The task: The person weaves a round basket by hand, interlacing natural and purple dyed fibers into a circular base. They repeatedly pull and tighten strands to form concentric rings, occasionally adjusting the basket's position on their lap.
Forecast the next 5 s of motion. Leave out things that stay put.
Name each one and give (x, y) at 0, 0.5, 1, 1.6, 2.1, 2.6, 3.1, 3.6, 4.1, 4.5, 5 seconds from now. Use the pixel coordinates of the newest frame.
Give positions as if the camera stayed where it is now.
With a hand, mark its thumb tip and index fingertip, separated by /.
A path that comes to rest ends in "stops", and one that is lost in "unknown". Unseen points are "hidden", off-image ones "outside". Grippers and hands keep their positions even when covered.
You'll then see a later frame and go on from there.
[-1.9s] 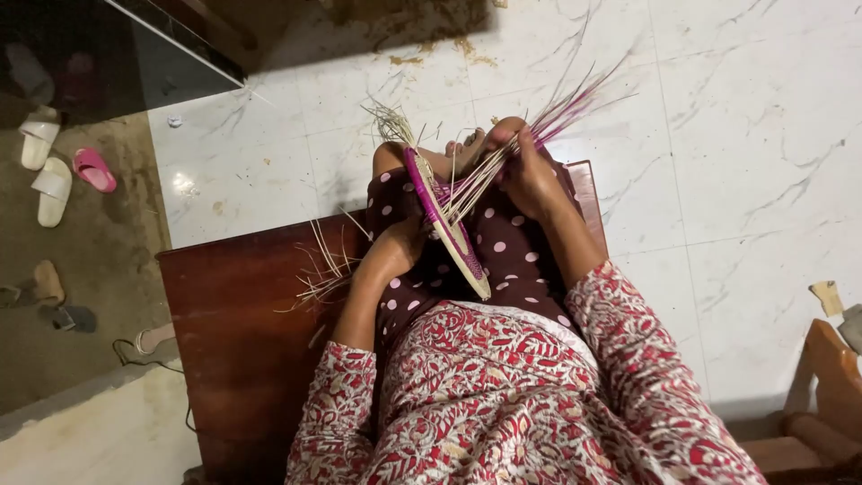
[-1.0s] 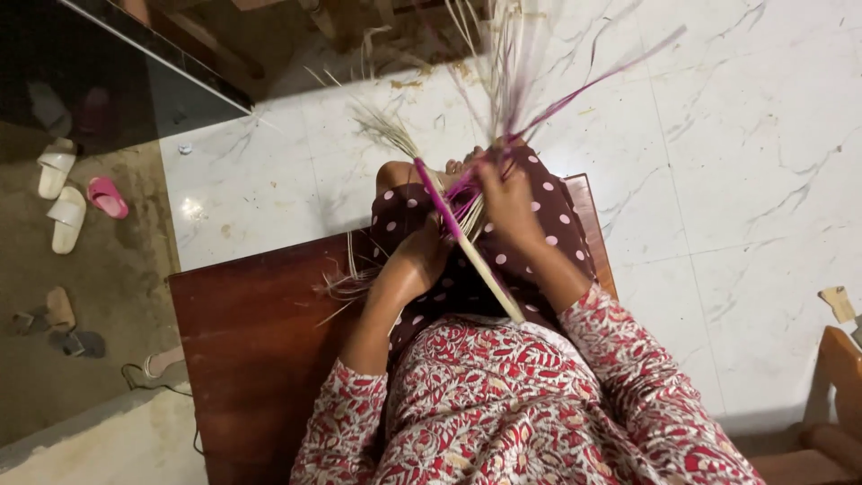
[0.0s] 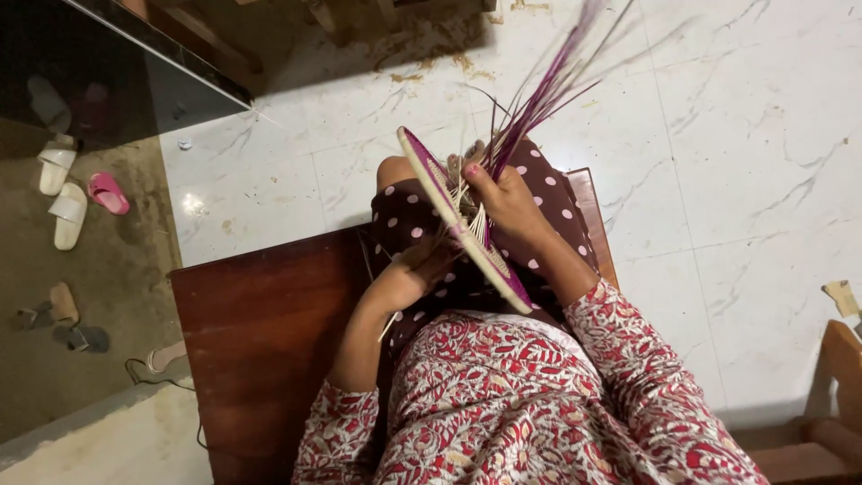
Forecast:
round purple and cream woven basket base with loose fibers: (463, 222) (452, 255) (426, 277) (410, 251) (388, 204) (423, 164) (441, 169) (457, 144) (464, 145) (435, 188) (406, 218)
left hand: (415, 268)/(415, 263) (434, 260)/(435, 260) (402, 272)/(404, 278) (410, 230)/(411, 247) (399, 224)/(395, 247) (400, 183)/(395, 212) (417, 214)/(451, 221) (472, 221)/(481, 231) (485, 232)/(491, 225) (455, 209)/(438, 182) (422, 186)/(417, 163)
right hand: (470, 167)/(474, 199) (437, 198)/(433, 172) (481, 151)/(486, 148) (460, 209)/(448, 190) (573, 247)/(571, 211) (469, 242)/(486, 251) (473, 240)/(472, 252) (479, 228)/(474, 241) (499, 227)/(490, 242) (495, 254)/(491, 261) (493, 271)/(497, 272)

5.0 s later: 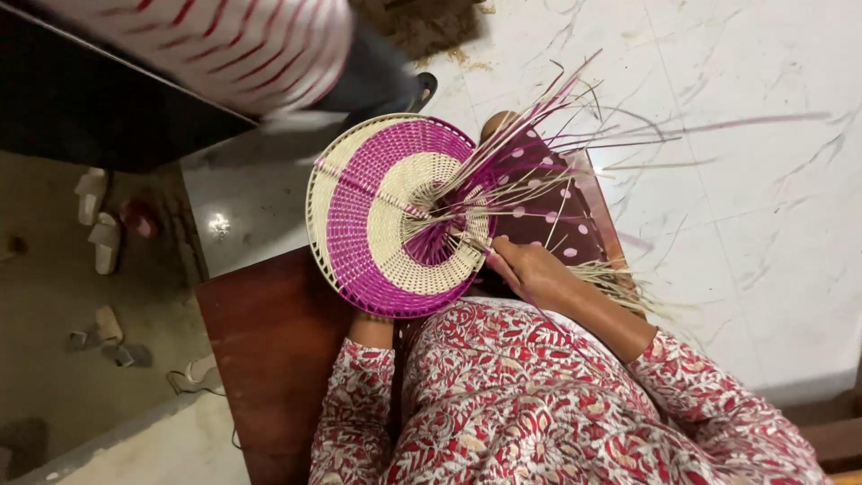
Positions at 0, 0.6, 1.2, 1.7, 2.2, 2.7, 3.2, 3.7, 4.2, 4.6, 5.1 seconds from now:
round purple and cream woven basket base with loose fibers: (400, 216) (441, 173) (435, 175) (449, 177) (445, 176) (443, 189) (443, 190) (439, 195) stops
left hand: (414, 183)/(406, 162) (403, 123)/(393, 108) (438, 234)/(442, 235) (467, 239)/(478, 226) (466, 244)/(473, 237) (462, 258)/(469, 253) (464, 265)/(471, 257) (462, 270)/(469, 258) (468, 258)/(470, 252) (460, 273)/(477, 261) (468, 267)/(478, 254)
right hand: (488, 259)/(494, 260) (492, 237)/(490, 227) (464, 228)/(470, 228) (477, 251)/(482, 244) (484, 253)/(477, 246) (475, 261)/(475, 262) (475, 265)/(480, 268) (491, 271)/(497, 276) (477, 278)/(483, 282) (468, 280)/(477, 284) (482, 269)/(484, 270)

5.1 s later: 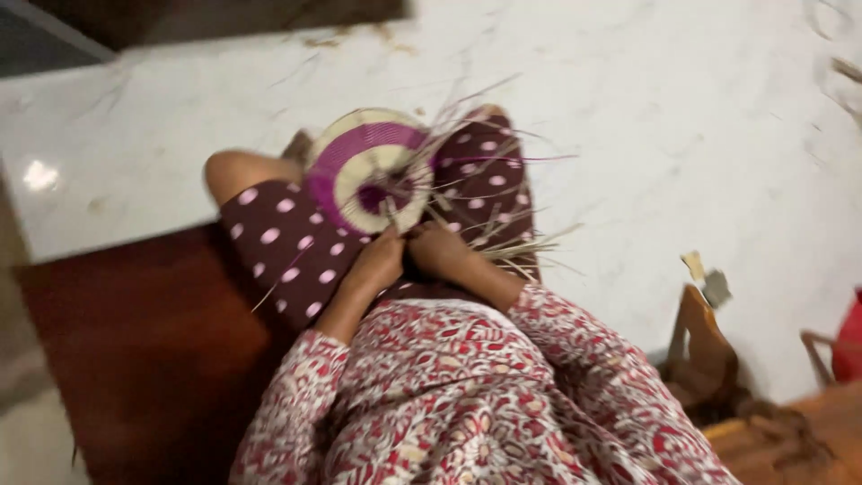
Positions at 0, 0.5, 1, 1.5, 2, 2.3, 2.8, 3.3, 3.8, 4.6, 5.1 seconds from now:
left hand: (402, 250)/(411, 237) (402, 241)/(400, 238) (373, 194)/(366, 167) (374, 201)/(383, 168) (360, 166)/(347, 160) (264, 145)/(264, 143) (314, 127)/(268, 116) (360, 142)/(349, 109) (456, 211)/(448, 172) (409, 221)/(380, 188) (432, 194)/(398, 156)
right hand: (412, 252)/(413, 253) (421, 249)/(416, 241) (415, 198)/(420, 171) (391, 186)/(393, 178) (403, 157)/(409, 157) (458, 106)/(458, 109) (415, 119)/(436, 80) (405, 176)/(424, 168) (454, 123)/(463, 114) (397, 185)/(395, 155) (426, 134)/(431, 129)

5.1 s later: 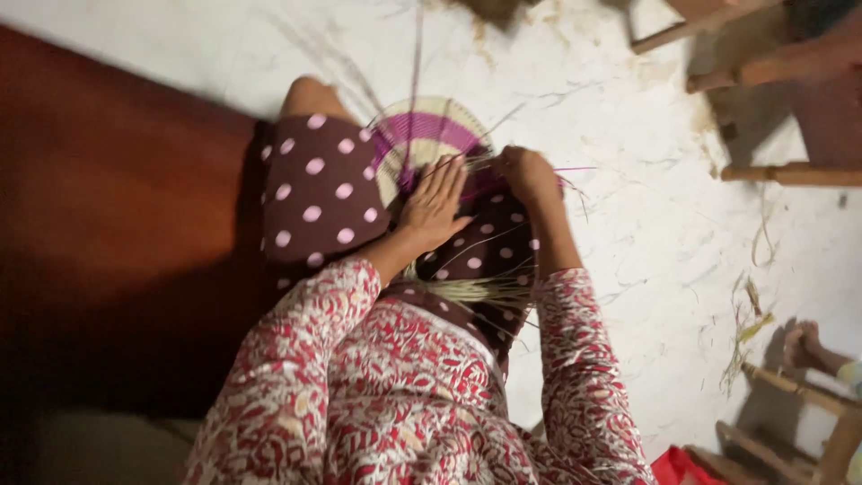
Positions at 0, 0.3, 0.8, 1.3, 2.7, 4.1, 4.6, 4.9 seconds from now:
left hand: (470, 220)/(464, 168) (473, 220)/(465, 166) (434, 222)/(417, 184) (446, 231)/(438, 181) (408, 227)/(395, 193) (465, 242)/(468, 197) (411, 240)/(411, 218) (416, 250)/(405, 213)
right hand: (494, 163)/(499, 161) (486, 173)/(490, 149) (435, 160)/(445, 146) (498, 174)/(508, 176) (467, 215)/(463, 205) (457, 194)/(458, 191) (385, 188)/(389, 185) (422, 179)/(422, 170)

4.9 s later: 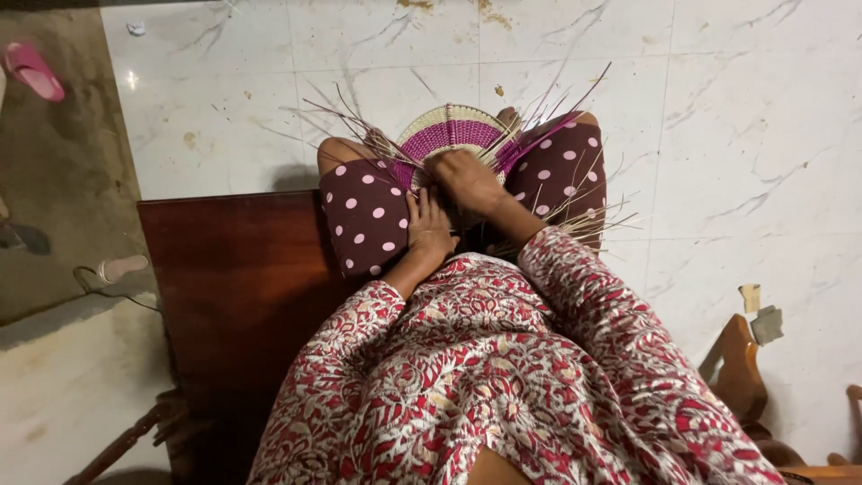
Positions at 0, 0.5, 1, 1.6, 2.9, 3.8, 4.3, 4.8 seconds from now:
left hand: (460, 237)/(441, 209) (439, 217)/(412, 191) (408, 168)/(405, 169) (428, 186)/(405, 154) (413, 143)/(416, 141) (410, 126)/(413, 125) (419, 135)/(418, 146) (424, 169)/(410, 141)
right hand: (435, 179)/(433, 171) (492, 172)/(497, 171) (445, 183)/(449, 169) (396, 124)/(403, 135) (416, 194)/(419, 158) (408, 172)/(412, 162) (407, 137)/(400, 115) (408, 115)/(420, 134)

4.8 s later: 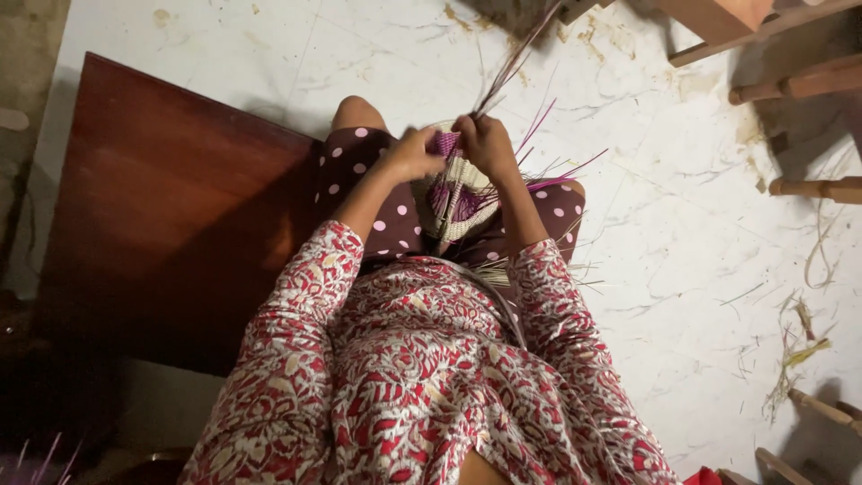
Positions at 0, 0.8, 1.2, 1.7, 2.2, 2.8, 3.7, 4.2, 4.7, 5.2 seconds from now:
left hand: (447, 170)/(441, 140) (424, 127)/(415, 121) (417, 115)/(408, 113) (449, 118)/(437, 117) (471, 122)/(476, 107) (466, 180)/(475, 168) (485, 188)/(476, 188) (522, 181)/(511, 179) (480, 214)/(488, 190) (488, 187)/(477, 187)
right hand: (453, 116)/(453, 138) (461, 183)/(475, 186) (459, 188)/(475, 192) (466, 192)/(478, 193) (524, 183)/(520, 183) (472, 211)/(482, 197) (511, 191)/(513, 190) (476, 191)/(481, 184) (532, 167)/(521, 178) (587, 235)/(592, 231)

